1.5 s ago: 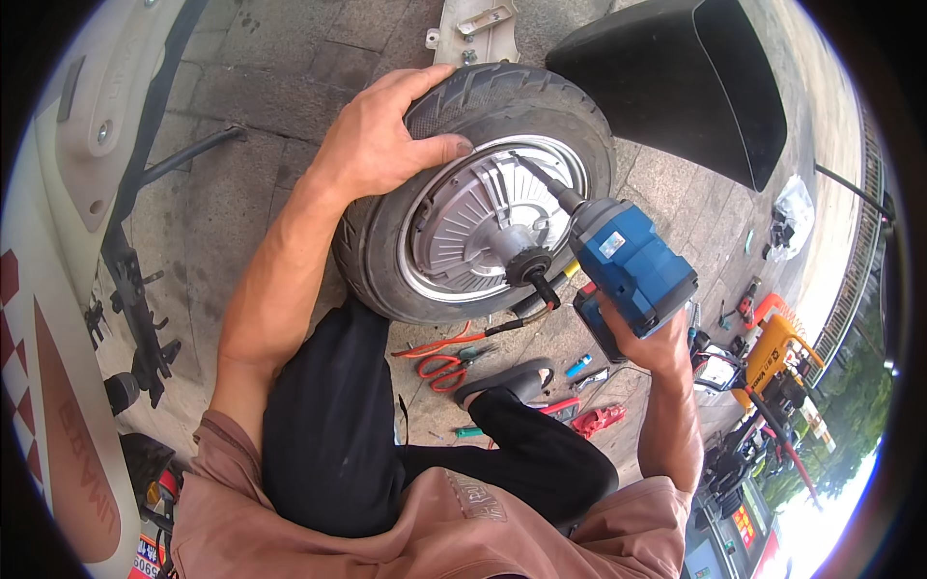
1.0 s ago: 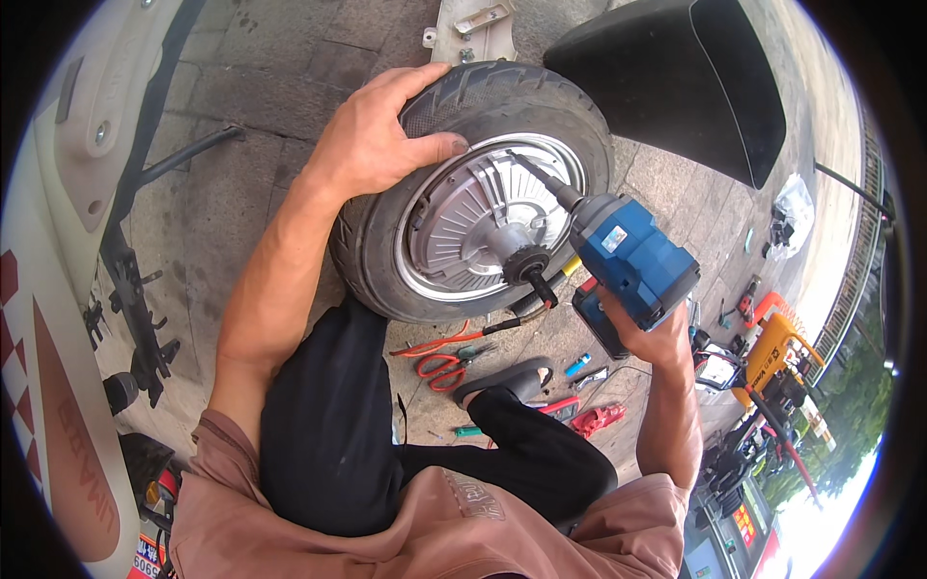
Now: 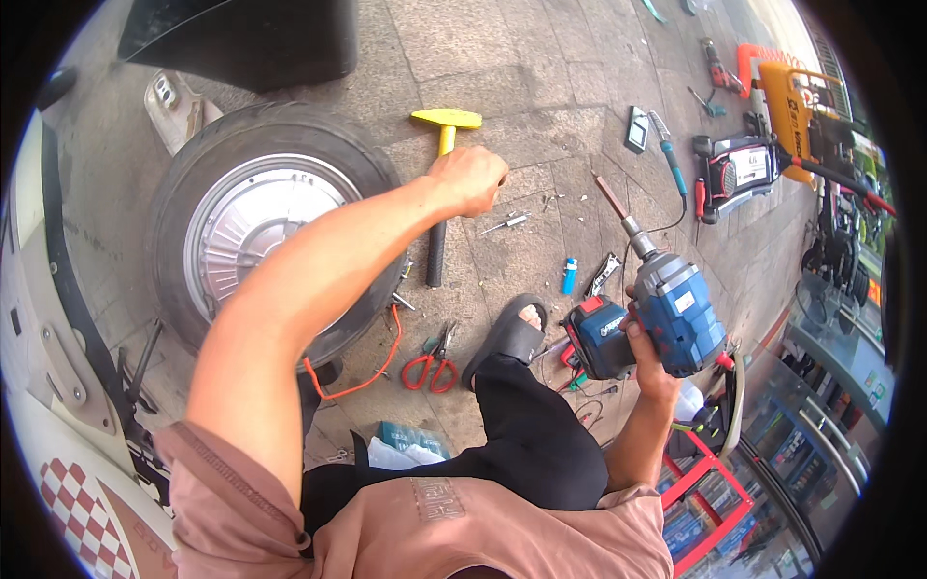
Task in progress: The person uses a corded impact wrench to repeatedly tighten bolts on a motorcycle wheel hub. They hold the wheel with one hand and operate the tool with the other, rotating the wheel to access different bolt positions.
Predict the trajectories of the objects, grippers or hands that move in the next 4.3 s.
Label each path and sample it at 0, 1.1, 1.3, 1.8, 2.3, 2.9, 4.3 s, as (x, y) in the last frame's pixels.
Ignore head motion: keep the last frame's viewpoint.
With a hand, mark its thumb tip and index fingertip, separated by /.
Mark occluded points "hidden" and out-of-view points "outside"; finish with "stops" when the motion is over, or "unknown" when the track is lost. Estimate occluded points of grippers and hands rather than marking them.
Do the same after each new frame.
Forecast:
blue cordless impact wrench: (671, 310) (651, 327) (627, 312) (641, 344) (609, 434) (545, 397) (440, 333)
small metal bolt: hidden (577, 199) (431, 152) (274, 279) (344, 407) (376, 327) (347, 290)
left hand: (493, 191)/(493, 181) (568, 195)/(562, 187) (429, 152)/(428, 162) (241, 280)/(277, 264) (328, 419)/(349, 394) (353, 374)/(359, 307) (172, 251)/(140, 238)
right hand: (629, 327)/(641, 297) (614, 341)/(626, 308) (578, 340)/(587, 285) (565, 406)/(561, 314) (550, 475)/(539, 402) (506, 433)/(494, 399) (422, 363)/(426, 341)

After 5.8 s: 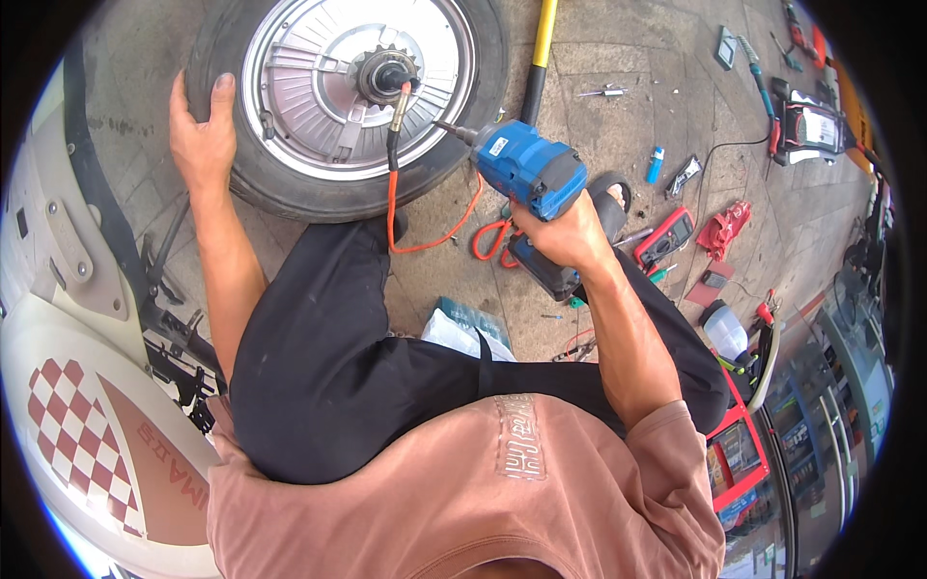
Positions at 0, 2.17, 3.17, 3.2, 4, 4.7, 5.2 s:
blue cordless impact wrench: (529, 169) (723, 263) (748, 167) (758, 180) (720, 371) (585, 276) (584, 268)
small metal bolt: hidden (638, 81) (418, 1) (401, 16) (331, 280) (409, 225) (413, 222)
left hand: (231, 72)/(181, 75) (629, 100)/(631, 98) outside outside (299, 300)/(326, 245) (402, 226)/(411, 218) (406, 227)/(418, 215)
right hand: (517, 210)/(516, 181) (695, 258)/(705, 244) (680, 225)/(677, 151) (685, 230)/(681, 152) (637, 415)/(631, 314) (546, 318)/(548, 285) (546, 308)/(546, 282)

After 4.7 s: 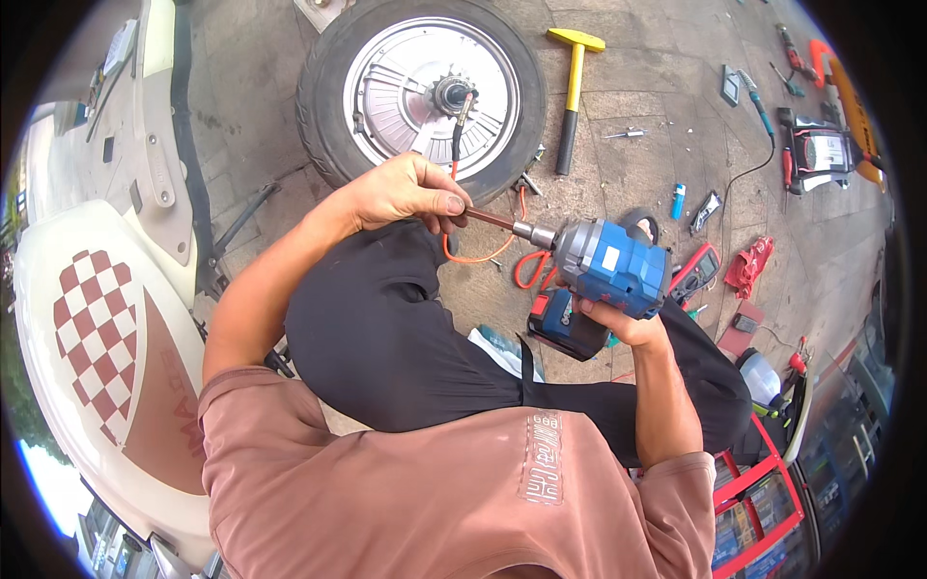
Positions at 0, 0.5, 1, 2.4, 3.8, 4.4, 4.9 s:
blue cordless impact wrench: (611, 268) (611, 266) (629, 248) (546, 196) (539, 198) stops
small metal bolt: (463, 208) (466, 210) (498, 169) (453, 166) stops
left hand: (458, 205)/(465, 207) (461, 210)/(471, 208) (326, 98)/(305, 84) (352, 133)/(300, 135) (359, 130)/(307, 131) stops
right hand: (577, 309)/(579, 277) (578, 305)/(578, 280) (599, 274)/(595, 245) (530, 233)/(528, 215) stops

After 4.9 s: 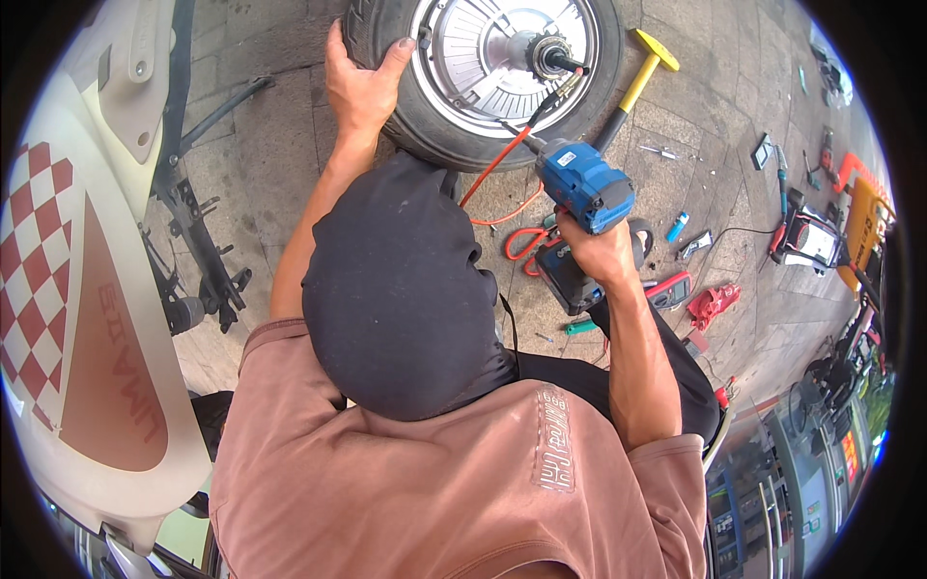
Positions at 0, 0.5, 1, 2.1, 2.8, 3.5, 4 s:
blue cordless impact wrench: (584, 185) (582, 186) (583, 185) (697, 103) (673, 91) (674, 72) (670, 70)
scooter wheel with silver hub motor: (492, 52) hidden hidden (497, 39) stops
right hand: (561, 215)/(564, 195) (559, 215)/(559, 192) (557, 216)/(560, 195) (667, 124)/(665, 104) (651, 117)/(648, 99) (665, 100)/(669, 77) (678, 96)/(667, 66)

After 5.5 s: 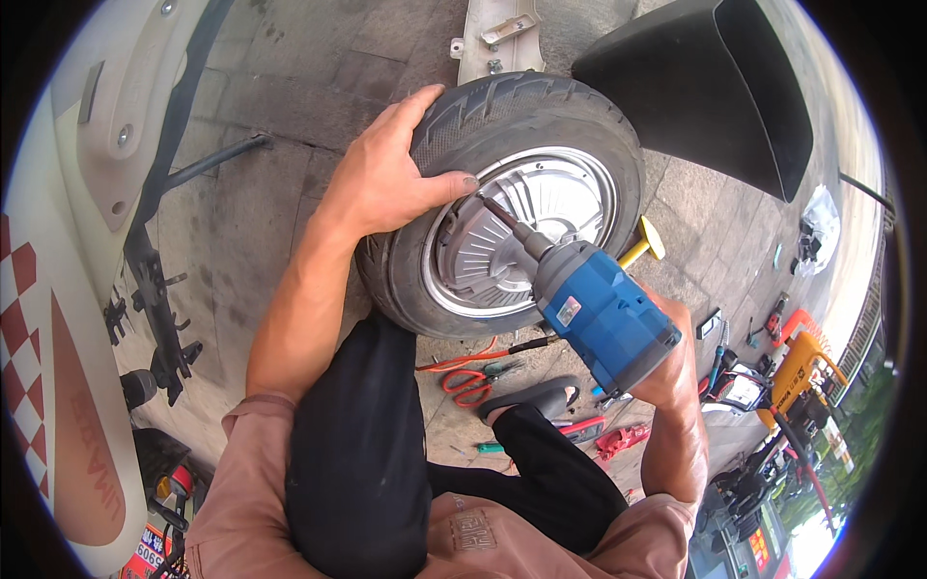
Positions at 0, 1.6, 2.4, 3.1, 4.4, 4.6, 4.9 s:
blue cordless impact wrench: (604, 316) (607, 323) (683, 478) (605, 485) (563, 445) stops
right hand: (589, 352)/(597, 280) (617, 324)/(607, 247) (659, 437)/(670, 418) (588, 473)/(597, 470) (513, 464)/(528, 446) (510, 463)/(524, 444) (508, 466)/(520, 447)

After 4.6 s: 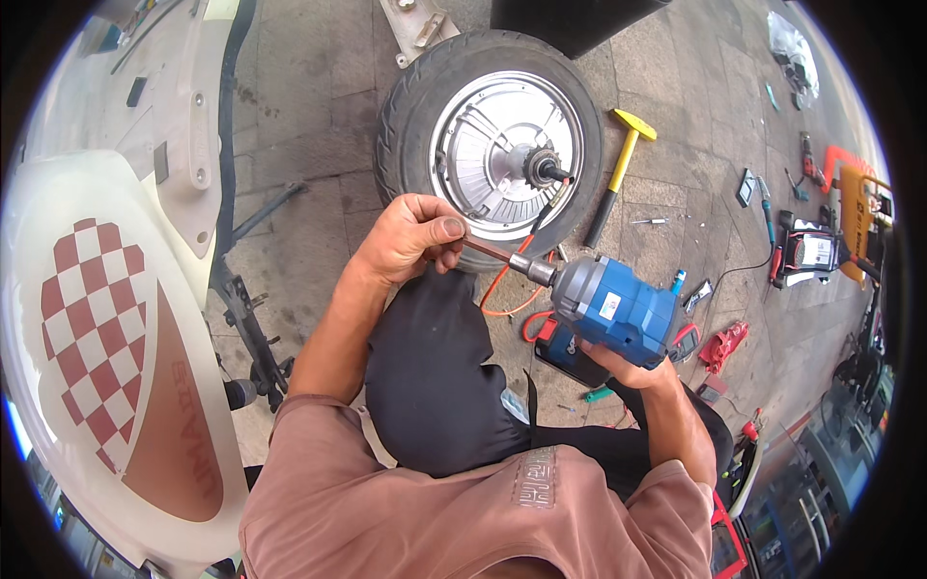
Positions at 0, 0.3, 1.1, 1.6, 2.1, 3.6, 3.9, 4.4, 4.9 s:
blue cordless impact wrench: (613, 310) (617, 311) (603, 285) (553, 260) (545, 247) (600, 245) (609, 245) (589, 259) (596, 254)
small metal bolt: (461, 239) (457, 238) (468, 217) (459, 189) (458, 184) (493, 181) stops
left hand: (456, 220)/(460, 231) (454, 219)/(456, 233) (468, 217)/(470, 211) (474, 234)/(454, 180) (475, 234)/(455, 185) (413, 170)/(403, 154) (411, 171)/(404, 156) unknown
right hand: (581, 348)/(583, 319) (581, 351)/(581, 324) (578, 318)/(579, 295) (531, 291)/(536, 269) (523, 277)/(527, 259) (574, 277)/(563, 261) (581, 280)/(572, 264) (563, 293)/(549, 276) (565, 294)/(555, 282)

